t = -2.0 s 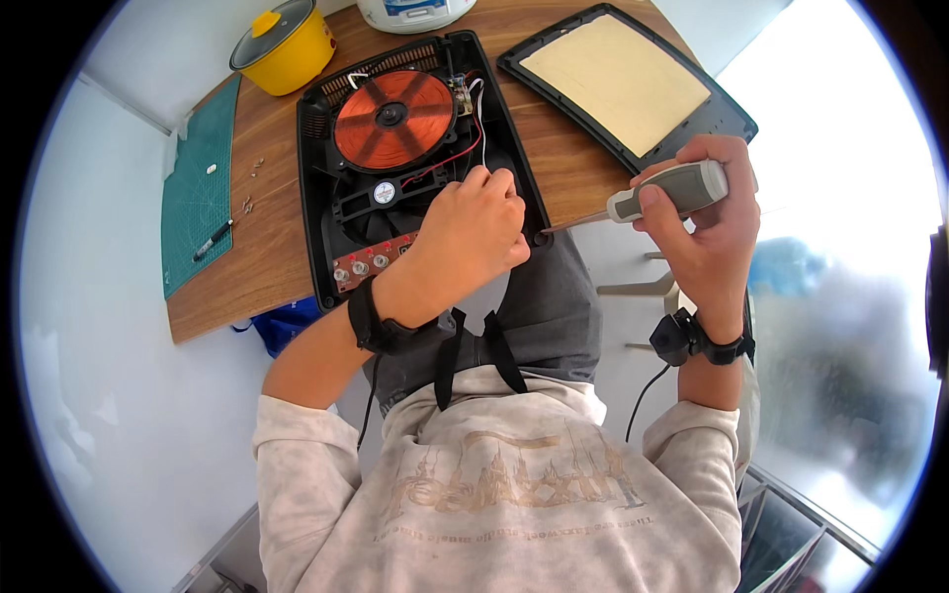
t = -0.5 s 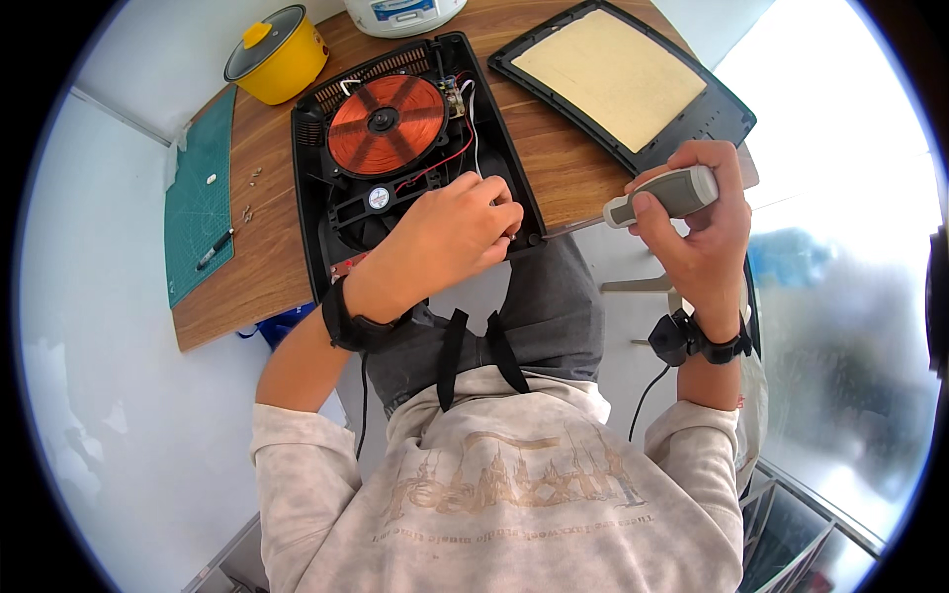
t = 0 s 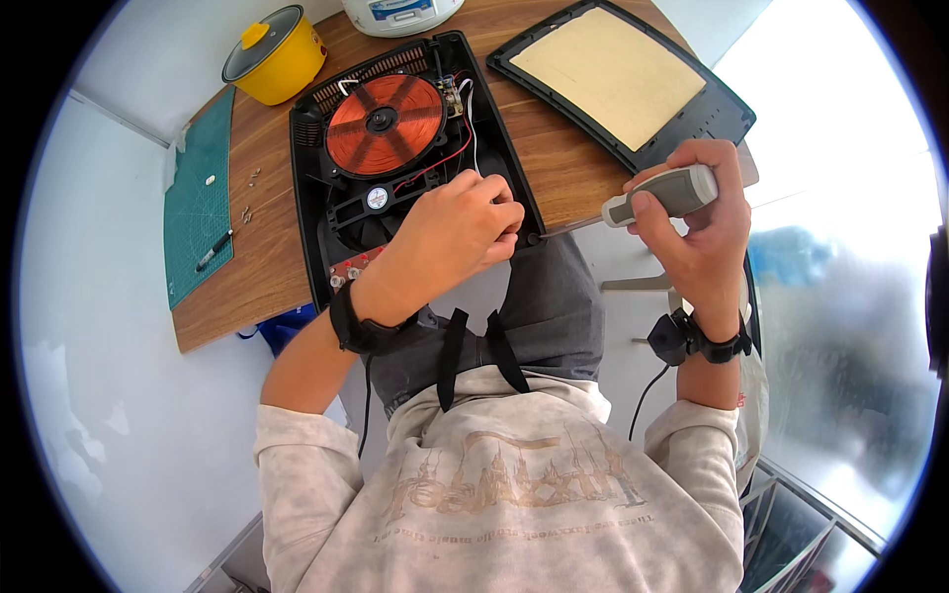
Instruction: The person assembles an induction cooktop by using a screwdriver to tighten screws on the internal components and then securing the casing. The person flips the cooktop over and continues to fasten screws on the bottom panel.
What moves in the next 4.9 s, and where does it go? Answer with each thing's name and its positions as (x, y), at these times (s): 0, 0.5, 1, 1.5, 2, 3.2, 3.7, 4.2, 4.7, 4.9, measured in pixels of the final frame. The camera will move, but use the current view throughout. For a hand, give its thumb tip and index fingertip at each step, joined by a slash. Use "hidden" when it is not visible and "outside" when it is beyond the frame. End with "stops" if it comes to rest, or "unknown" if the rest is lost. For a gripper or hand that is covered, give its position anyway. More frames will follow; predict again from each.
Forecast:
gray-handled screwdriver: (635, 206) (616, 200) (601, 201) (597, 206) (592, 212) (558, 215) (568, 215) (571, 219) (562, 222) (559, 226)
right hand: (632, 195)/(667, 160) (617, 198)/(649, 159) (604, 200)/(632, 156) (594, 203)/(631, 162) (588, 211)/(625, 171) (558, 216)/(570, 180) (570, 217)/(588, 184) (573, 224)/(590, 193) (574, 232)/(581, 204) (599, 255)/(576, 205)

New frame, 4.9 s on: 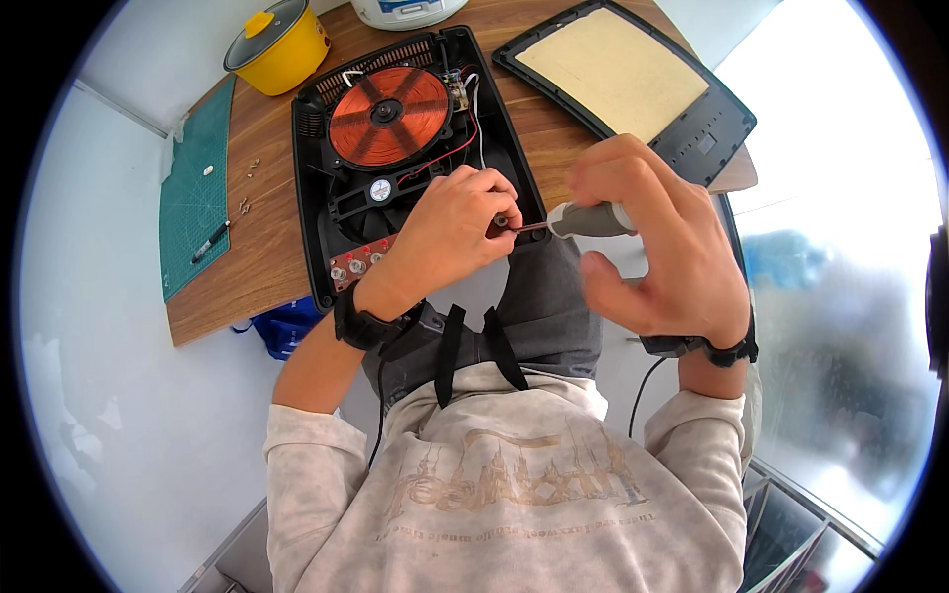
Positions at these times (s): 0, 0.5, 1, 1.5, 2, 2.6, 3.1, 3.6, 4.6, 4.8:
gray-handled screwdriver: (569, 219) (542, 219) (524, 192) (529, 181) (543, 167) (531, 183) (541, 171) (551, 185) stops
left hand: (508, 235)/(507, 230) (508, 234)/(507, 226) (510, 235)/(509, 219) (513, 238)/(515, 220) (508, 236)/(507, 213) (526, 218)/(527, 207) (531, 215)/(500, 201) (519, 216)/(527, 210) (521, 210)/(522, 209) (520, 207)/(517, 211)
right hand: (607, 249)/(588, 198) (570, 236)/(533, 191) (551, 195)/(502, 144) (503, 216)/(535, 157) (478, 190)/(577, 152) (507, 196)/(492, 132) (518, 196)/(558, 139) (521, 190)/(521, 137) (571, 163)/(567, 117) (570, 164)/(569, 116)

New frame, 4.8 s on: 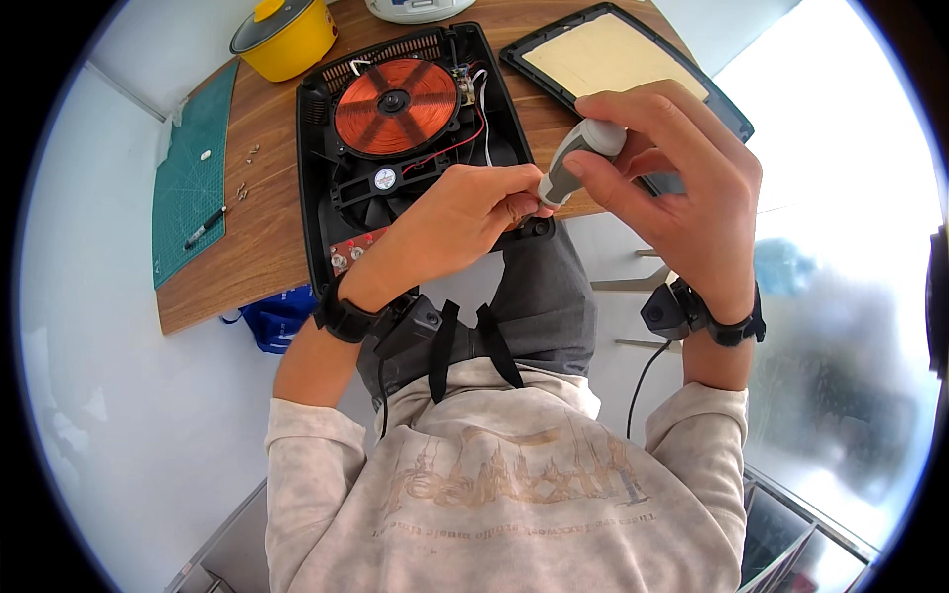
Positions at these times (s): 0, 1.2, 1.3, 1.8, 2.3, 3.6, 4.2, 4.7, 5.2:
gray-handled screwdriver: (564, 175) (566, 174) (565, 177) (566, 177) (567, 172) (553, 178) (558, 182) (527, 205) (526, 179)
left hand: (525, 201)/(522, 205) (545, 202)/(537, 194) (544, 205)/(536, 196) (541, 205)/(537, 196) (541, 197)/(537, 188) (537, 208)/(530, 198) (531, 216)/(543, 205) (534, 224)/(538, 211) (538, 223)/(560, 202)
right hand: (583, 159)/(586, 112) (590, 159)/(596, 115) (586, 161)/(591, 117) (586, 161)/(593, 115) (589, 160)/(597, 114) (600, 176)/(554, 133) (539, 213)/(592, 154) (544, 209)/(544, 154) (529, 191)/(555, 157)

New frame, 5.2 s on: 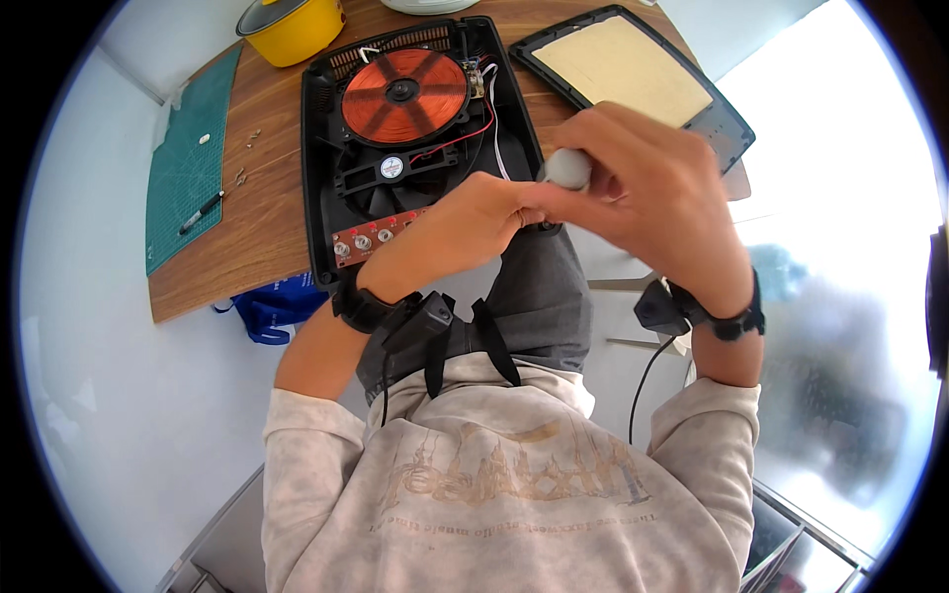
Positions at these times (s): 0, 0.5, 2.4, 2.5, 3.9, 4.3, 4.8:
gray-handled screwdriver: (558, 173) (629, 189) (573, 161) (571, 160) (548, 149) stops
left hand: (544, 220)/(567, 200) (494, 214)/(503, 186) (466, 219)/(465, 196) (471, 221)/(470, 198) (687, 462)/(702, 452) (686, 453)/(701, 439) (677, 450)/(695, 435)
right hand: (543, 187)/(571, 155) (651, 166)/(691, 151) (579, 195)/(596, 188) (576, 194)/(592, 186) (349, 343)/(358, 345) stops

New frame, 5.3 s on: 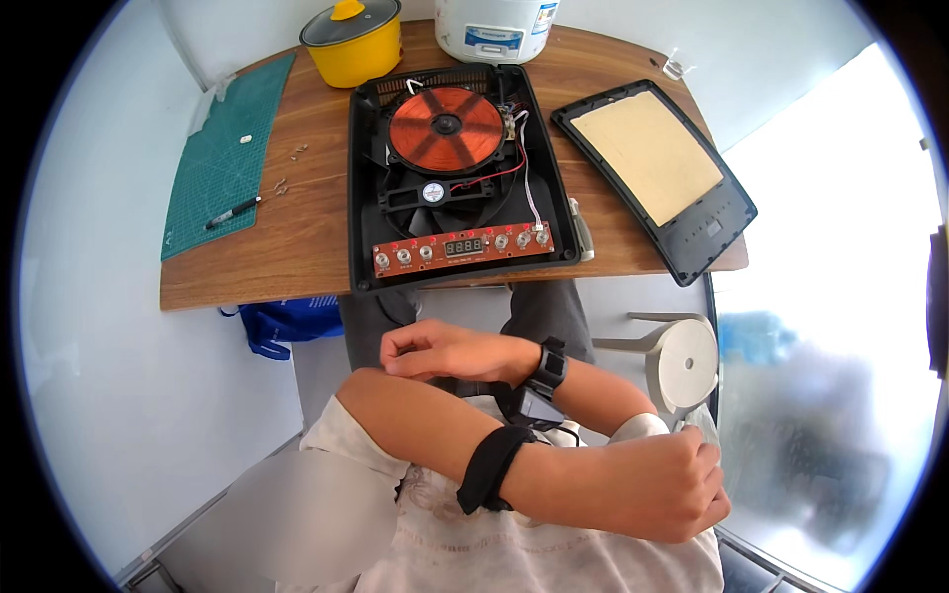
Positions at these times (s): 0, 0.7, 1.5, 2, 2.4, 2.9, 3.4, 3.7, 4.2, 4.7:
cooktop glass top cover: (655, 172) (655, 172) (653, 171) (664, 174) (735, 138) (487, 216) (450, 210) (451, 197) (455, 161) (453, 166)
left hand: (679, 493)/(698, 479) (609, 429)/(621, 421) (430, 339)/(430, 333) (410, 323)/(409, 315) (349, 235)/(354, 226) (361, 178)/(389, 170) (331, 229)/(341, 196) (334, 203)/(351, 180) (358, 151)/(352, 171) (365, 160)/(341, 194)
right hand: (391, 368)/(387, 376) (592, 302)/(584, 312) (705, 232)/(699, 224) (717, 239)/(716, 228) (745, 250)/(757, 238) (556, 284)/(557, 272) (588, 282)/(601, 219) (564, 198)/(558, 176) (548, 173)/(561, 153) (541, 175)/(553, 154)

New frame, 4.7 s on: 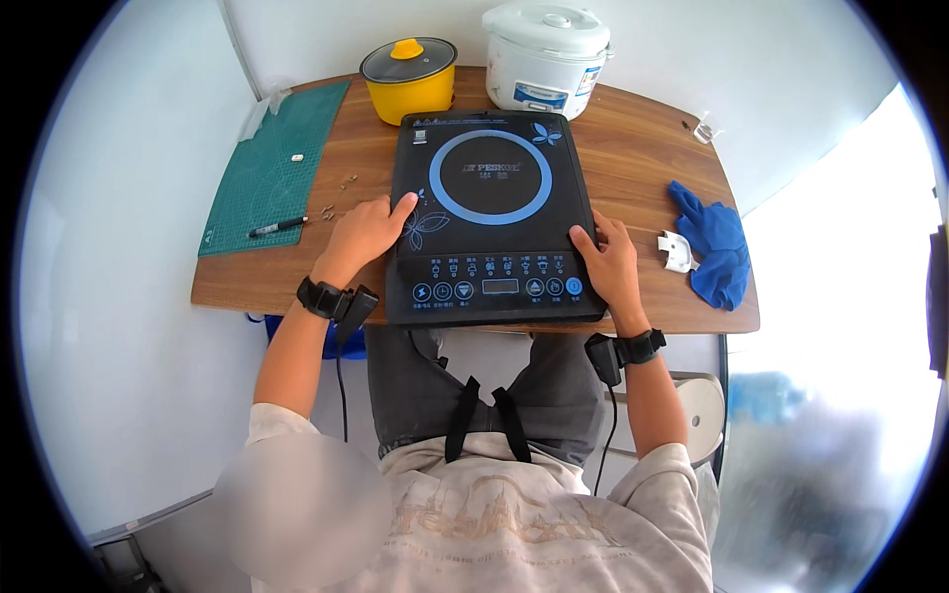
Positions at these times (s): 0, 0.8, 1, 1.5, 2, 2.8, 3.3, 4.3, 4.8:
gray-handled screwdriver: hidden hidden hidden hidden hidden (658, 253) (708, 255) (709, 267) (709, 267)
cooktop glass top cover: (492, 212) (497, 216) (493, 214) (496, 218) (497, 219) (497, 221) (497, 221) (541, 220) (552, 172)
black cooktop base with coil and electronics: hidden hidden hidden hidden hidden hidden hidden (485, 286) (523, 193)
left hand: (411, 196)/(384, 223) (402, 194)/(408, 218) (403, 192)/(411, 219) (408, 201)/(413, 224) (404, 200)/(409, 219) (411, 231)/(413, 227) (404, 233)/(415, 229) (479, 224)/(447, 212) (500, 193)/(500, 189)
right hand: (574, 229)/(586, 210) (579, 231)/(587, 221) (577, 228)/(583, 219) (582, 235)/(579, 227) (588, 240)/(596, 227) (654, 267)/(663, 249) (703, 268)/(711, 256) (544, 318)/(531, 280) (585, 289)/(611, 244)

